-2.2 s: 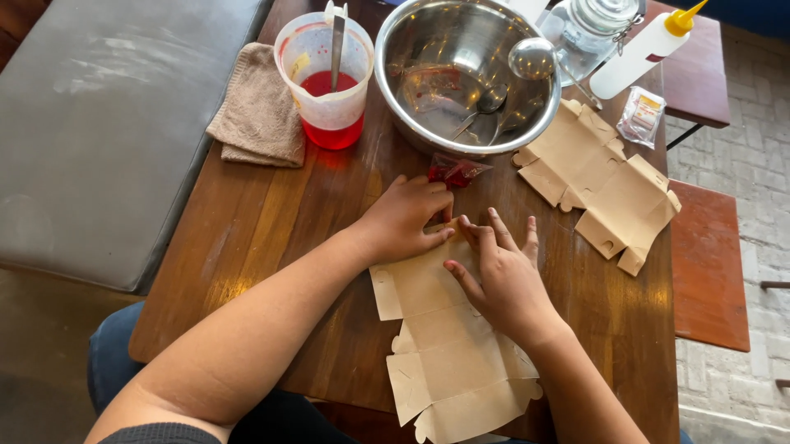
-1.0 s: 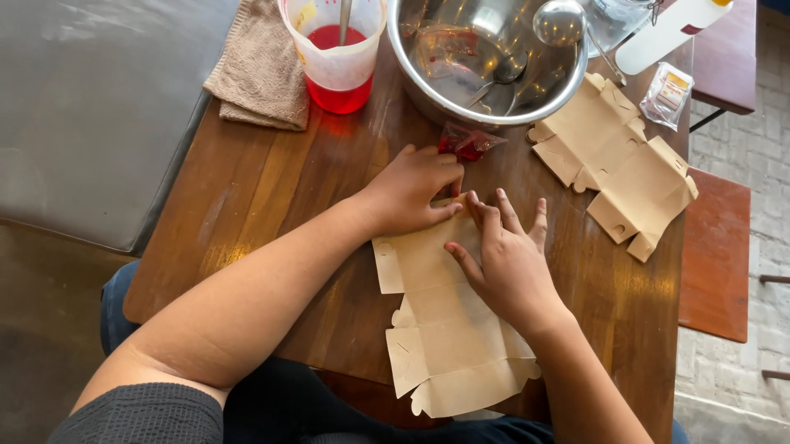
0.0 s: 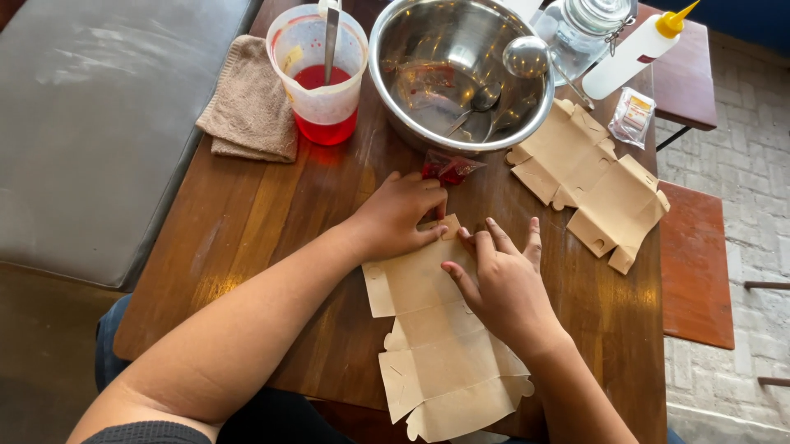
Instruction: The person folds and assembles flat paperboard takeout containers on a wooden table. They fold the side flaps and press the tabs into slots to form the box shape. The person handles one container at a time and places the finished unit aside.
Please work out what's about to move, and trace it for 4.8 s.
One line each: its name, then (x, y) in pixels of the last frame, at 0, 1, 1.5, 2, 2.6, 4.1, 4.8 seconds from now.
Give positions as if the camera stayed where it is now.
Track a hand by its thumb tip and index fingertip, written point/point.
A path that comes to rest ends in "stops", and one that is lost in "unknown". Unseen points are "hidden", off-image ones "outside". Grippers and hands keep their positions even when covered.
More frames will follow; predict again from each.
right hand: (444, 266)/(465, 231) (440, 269)/(466, 231) (428, 266)/(459, 222) (434, 274)/(466, 234) (435, 270)/(465, 232) stops

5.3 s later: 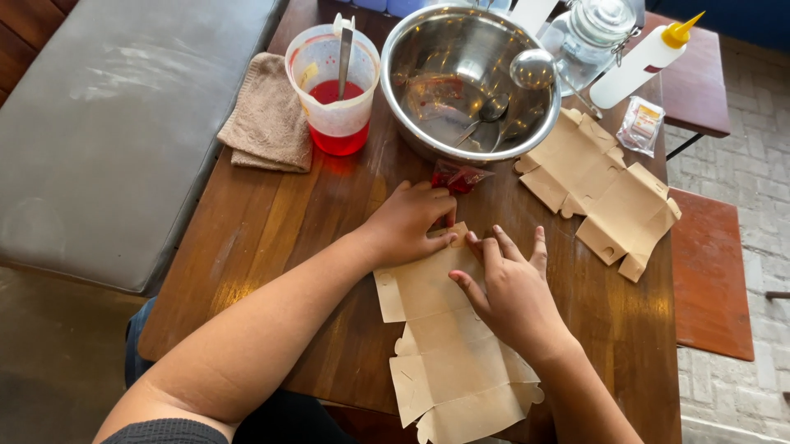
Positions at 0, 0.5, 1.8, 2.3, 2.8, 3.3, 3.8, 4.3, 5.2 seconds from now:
right hand: (450, 273)/(473, 239) (445, 268)/(468, 232) (440, 274)/(466, 233) (449, 275)/(473, 238) (440, 276)/(468, 230) (439, 285)/(473, 239) (435, 273)/(467, 225) (435, 289)/(473, 238) (435, 289)/(473, 239)

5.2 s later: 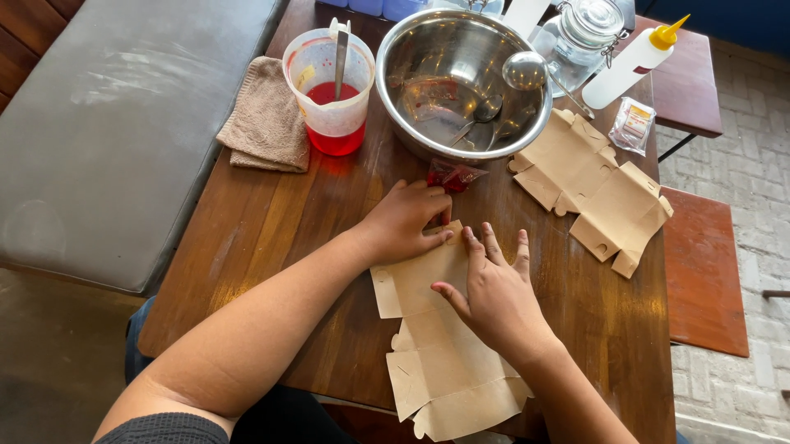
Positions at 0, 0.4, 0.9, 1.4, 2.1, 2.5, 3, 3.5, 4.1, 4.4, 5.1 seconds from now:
right hand: (430, 285)/(468, 236) (432, 272)/(463, 224) (438, 278)/(469, 238) (431, 267)/(459, 224) (450, 267)/(472, 236) (440, 262)/(460, 226) (451, 262)/(470, 239) (441, 259)/(460, 226) (451, 271)/(472, 240) (440, 268)/(462, 229) (450, 266)/(470, 243)

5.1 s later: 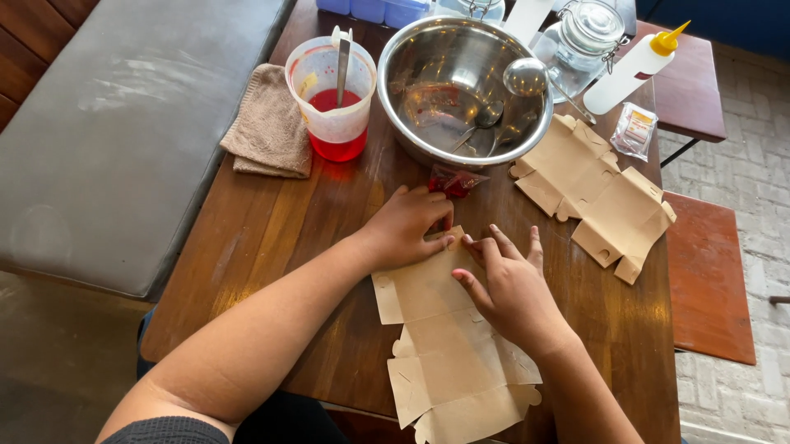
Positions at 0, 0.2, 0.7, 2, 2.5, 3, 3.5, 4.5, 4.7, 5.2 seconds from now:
right hand: (451, 273)/(472, 249) (443, 269)/(464, 240) (451, 276)/(472, 246) (439, 272)/(462, 233) (455, 280)/(473, 247) (443, 279)/(464, 232) (453, 280)/(472, 244) (447, 277)/(468, 236) (446, 277)/(465, 233) (453, 280)/(471, 241)

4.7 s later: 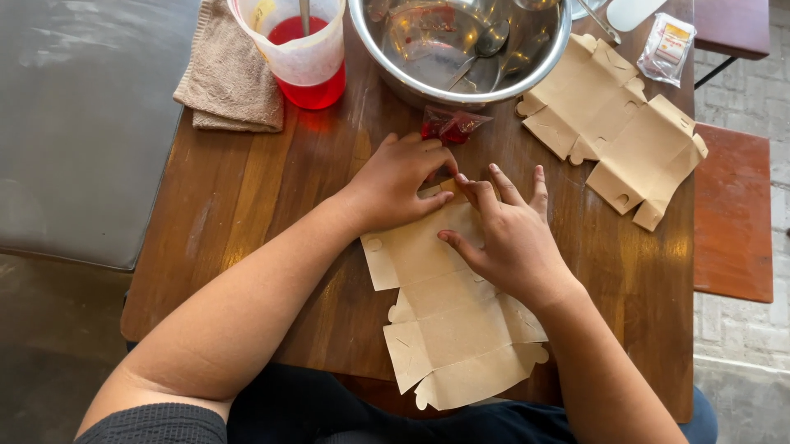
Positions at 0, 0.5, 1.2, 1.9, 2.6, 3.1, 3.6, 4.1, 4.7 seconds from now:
flat brown paperboard takeout box blank: (453, 295) (452, 296) (452, 297) (453, 295) (456, 299) (454, 299) (528, 266) (523, 269) (508, 252)
left hand: (448, 199)/(452, 176) (447, 199)/(450, 177) (447, 198)/(452, 176) (379, 179)/(390, 190) (387, 223)/(382, 203) (393, 221)/(386, 204) (427, 233)/(436, 213) (442, 203)/(442, 193) (437, 183)/(433, 179)
right hand: (443, 236)/(463, 185) (450, 238)/(470, 194) (453, 237)/(476, 203) (450, 231)/(465, 186) (452, 228)/(463, 185) (487, 246)/(492, 198) (521, 195)/(530, 165) (434, 253)/(437, 227) (420, 261)/(431, 211)

